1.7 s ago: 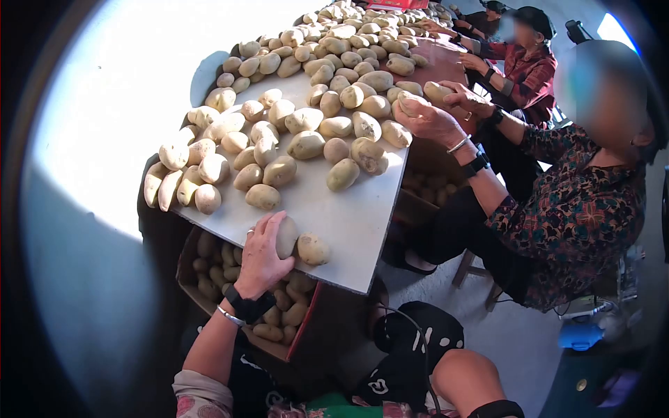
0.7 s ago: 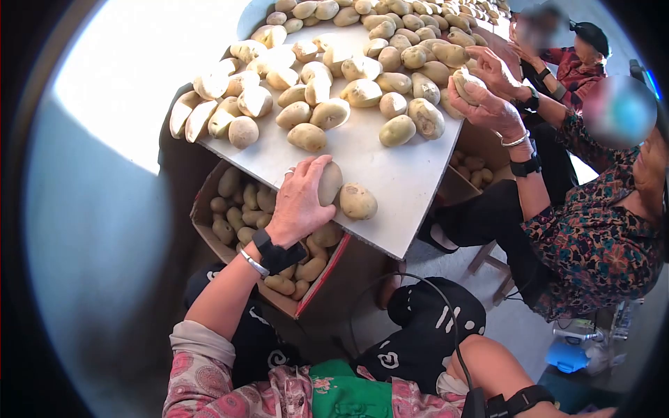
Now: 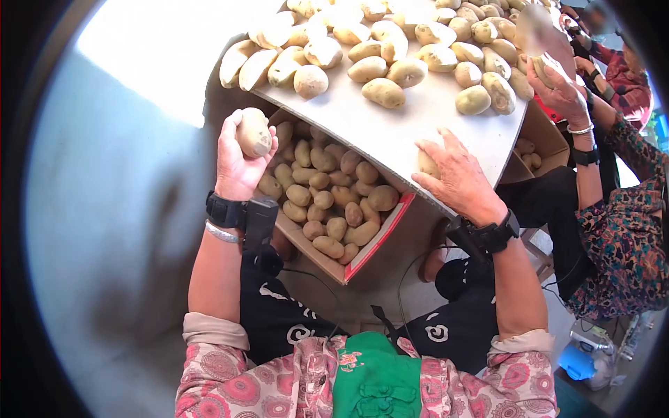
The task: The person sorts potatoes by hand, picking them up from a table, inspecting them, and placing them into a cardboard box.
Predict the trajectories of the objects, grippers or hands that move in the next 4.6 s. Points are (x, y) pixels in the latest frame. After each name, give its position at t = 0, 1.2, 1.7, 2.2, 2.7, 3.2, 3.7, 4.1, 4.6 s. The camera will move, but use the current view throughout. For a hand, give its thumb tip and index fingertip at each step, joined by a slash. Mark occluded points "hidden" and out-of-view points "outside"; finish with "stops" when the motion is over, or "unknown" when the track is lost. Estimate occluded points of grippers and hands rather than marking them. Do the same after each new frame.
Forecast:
oval yellow potato: (384, 93) (384, 93) (384, 93) (384, 93) (384, 93) (384, 93) (384, 93) (368, 120) (372, 129)
blemished yellow potato: (407, 72) (407, 72) (407, 72) (405, 71) (403, 69) (401, 68) (411, 135) (412, 156) (421, 158)
oval tan potato: (367, 69) (367, 69) (367, 69) (367, 69) (367, 69) (375, 73) (362, 83) stops
oblong tan potato: (394, 48) (394, 48) (394, 48) (394, 48) (405, 67) (415, 87) (424, 107) (411, 120) (402, 141)
left hand: (238, 112)/(255, 111) (225, 125)/(230, 115) (230, 129)/(232, 117) (219, 127)/(221, 116) (220, 129)/(224, 119) (320, 153)/(320, 130) (361, 149)/(347, 113) (376, 143)/(369, 99) (381, 139)/(382, 115)
right hand: (420, 174)/(424, 141) (345, 268)/(333, 249) (332, 229)/(317, 193) (373, 97)/(393, 54) (352, 73)/(378, 38) (366, 91)/(391, 76) (392, 145)/(413, 124) (410, 172)/(416, 143) (421, 171)/(431, 146)

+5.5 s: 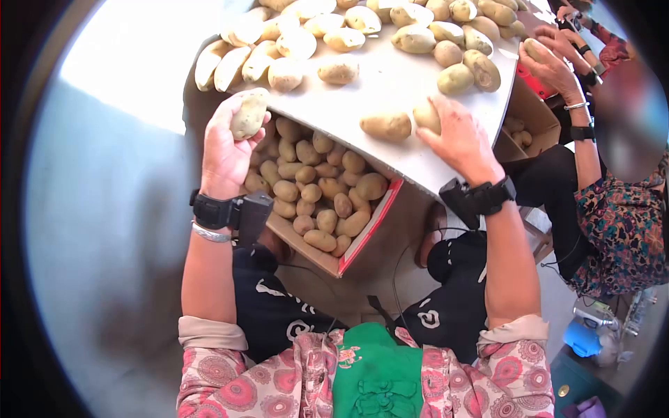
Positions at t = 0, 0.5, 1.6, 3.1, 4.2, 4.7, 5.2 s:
oval yellow potato: (249, 114) (303, 216) hidden hidden hidden hidden hidden
oval tan potato: (338, 71) (338, 71) (338, 71) (338, 71) hidden hidden (406, 126)
round pinkish potato: (285, 74) (285, 74) (285, 74) (285, 74) (281, 84) (353, 126) (368, 126)
left hand: (238, 100)/(250, 92) (297, 183)/(304, 174) (211, 149)/(211, 138) (191, 150)/(191, 138) (141, 165)/(141, 156) (157, 155)/(158, 145) (211, 151)/(213, 139)
right hand: (424, 129)/(437, 109) (424, 127)/(437, 109) (377, 159)/(367, 131) (291, 203)/(275, 168) (257, 105)/(295, 83) (334, 148)/(369, 113) (382, 165)/(398, 115)

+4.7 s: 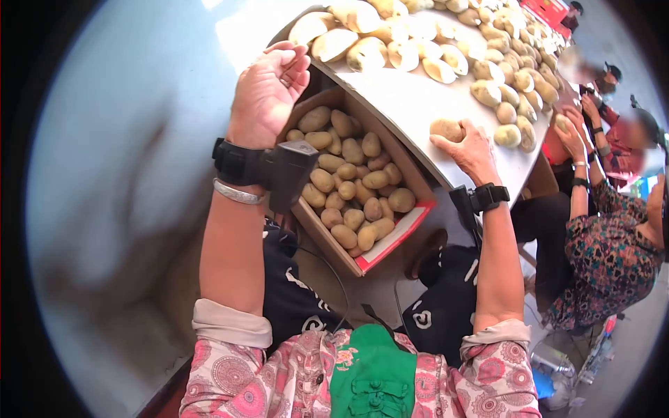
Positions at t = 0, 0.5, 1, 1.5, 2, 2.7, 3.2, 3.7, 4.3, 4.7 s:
oval tan potato: hidden (480, 148) (504, 150) (497, 154) (454, 200) hidden hidden hidden hidden hidden
round pinkish potato: (446, 131) (463, 135) (463, 135) (463, 135) (463, 135) (464, 137) (452, 137) hidden hidden hidden
left hand: (288, 53)/(287, 48) (376, 83)/(382, 76) (400, 95)/(405, 90) (398, 84)/(401, 79) (376, 79)/(378, 70) (365, 82)/(367, 73) (352, 73)/(353, 64) (356, 80)/(359, 69) (321, 63)/(320, 54) (317, 47)/(317, 38)
right hand: (435, 140)/(458, 126) (470, 165)/(481, 135) (508, 154)/(509, 145) (500, 165)/(502, 145) (504, 139)/(496, 115) (473, 139)/(478, 117) (453, 152)/(459, 124) (435, 153)/(428, 122) (428, 93)/(448, 58) (405, 59)/(420, 40)

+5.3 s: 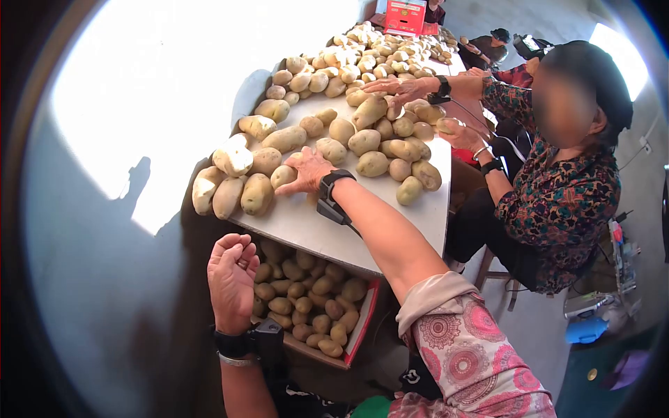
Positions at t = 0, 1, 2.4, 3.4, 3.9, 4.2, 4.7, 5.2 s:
plump pale potato: (283, 179) (323, 230) (317, 211) (315, 222) (317, 227) (320, 229) (321, 230) (325, 226)
speckled oval potato: (320, 174) (320, 174) (341, 222) (343, 216) (347, 207) (347, 209) (354, 210) (354, 210)
scarred pale potato: (331, 150) (331, 150) (368, 202) hidden hidden hidden hidden (370, 213)
left hand: (236, 245)/(235, 236) (338, 247)/(311, 229) (338, 238)/(328, 197) (335, 235)/(316, 206) (334, 237)/(317, 208) (333, 238)/(325, 210) stops
right hand: (279, 196)/(286, 165) (340, 186)/(329, 156) (361, 227)/(356, 208) (346, 225)/(357, 212) (353, 213)/(359, 200) (361, 225)/(364, 201) (374, 209)/(376, 198) (368, 225)/(370, 201)

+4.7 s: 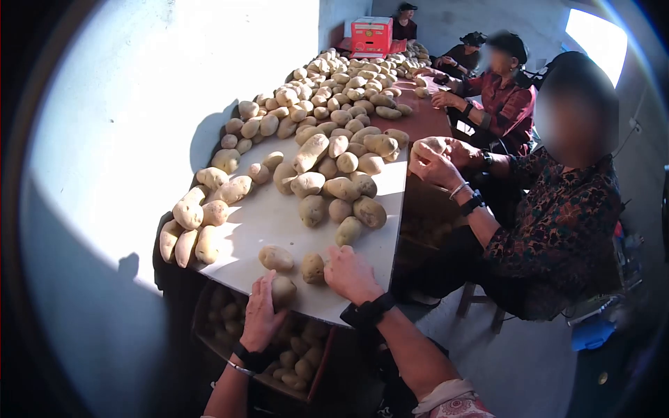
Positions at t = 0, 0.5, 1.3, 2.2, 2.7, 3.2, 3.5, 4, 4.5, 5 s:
plump pale potato: (281, 289) (289, 282) (284, 347) stops
speckled oval potato: (313, 268) (313, 268) (313, 268) (310, 269) (279, 311) hidden hidden hidden hidden hidden
scarred pale potato: hidden (327, 274) (327, 274) hidden hidden (331, 282) (333, 282) (312, 301) (289, 320) hidden
left hand: (285, 308)/(273, 272) (283, 306)/(274, 273) (274, 306)/(271, 300) (221, 284)/(222, 281) (215, 282)/(215, 278) (202, 279)/(203, 273) (199, 280)/(199, 274) (213, 279)/(213, 275) (230, 276)/(229, 271) (230, 278)/(231, 273)
right hand: (330, 269)/(334, 255) (325, 287)/(328, 259) (325, 286)/(326, 257) (304, 284)/(301, 255) (284, 322)/(263, 301) (320, 260)/(323, 241) (324, 270)/(333, 250) (326, 289)/(323, 271) (297, 334)/(278, 312) (303, 280)/(299, 254)

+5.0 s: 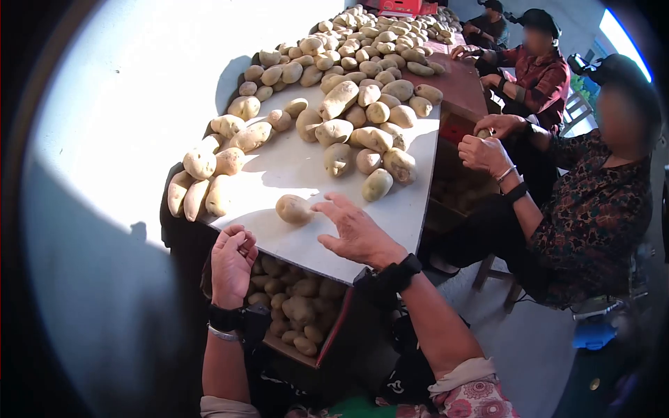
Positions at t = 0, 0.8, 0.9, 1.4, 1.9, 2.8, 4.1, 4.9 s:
smooth tan potato: (295, 209) (295, 209) (295, 209) (295, 209) (295, 219) (302, 257) (297, 248) (296, 242)
greenish potato: (376, 185) (356, 207) (355, 210) hidden hidden hidden hidden hidden
left hand: (240, 233)/(241, 228) (238, 237)/(238, 231) (238, 236)/(237, 231) (288, 234)/(273, 200) (307, 231)/(292, 207) (328, 276)/(316, 258) (317, 270)/(305, 244) (307, 260)/(296, 232)
right hand: (323, 238)/(320, 207) (344, 216)/(351, 186) (343, 227)/(347, 193) (336, 254)/(328, 228) (343, 259)/(334, 234) (338, 280)/(325, 258) (362, 243)/(356, 228) (356, 245)/(346, 223)

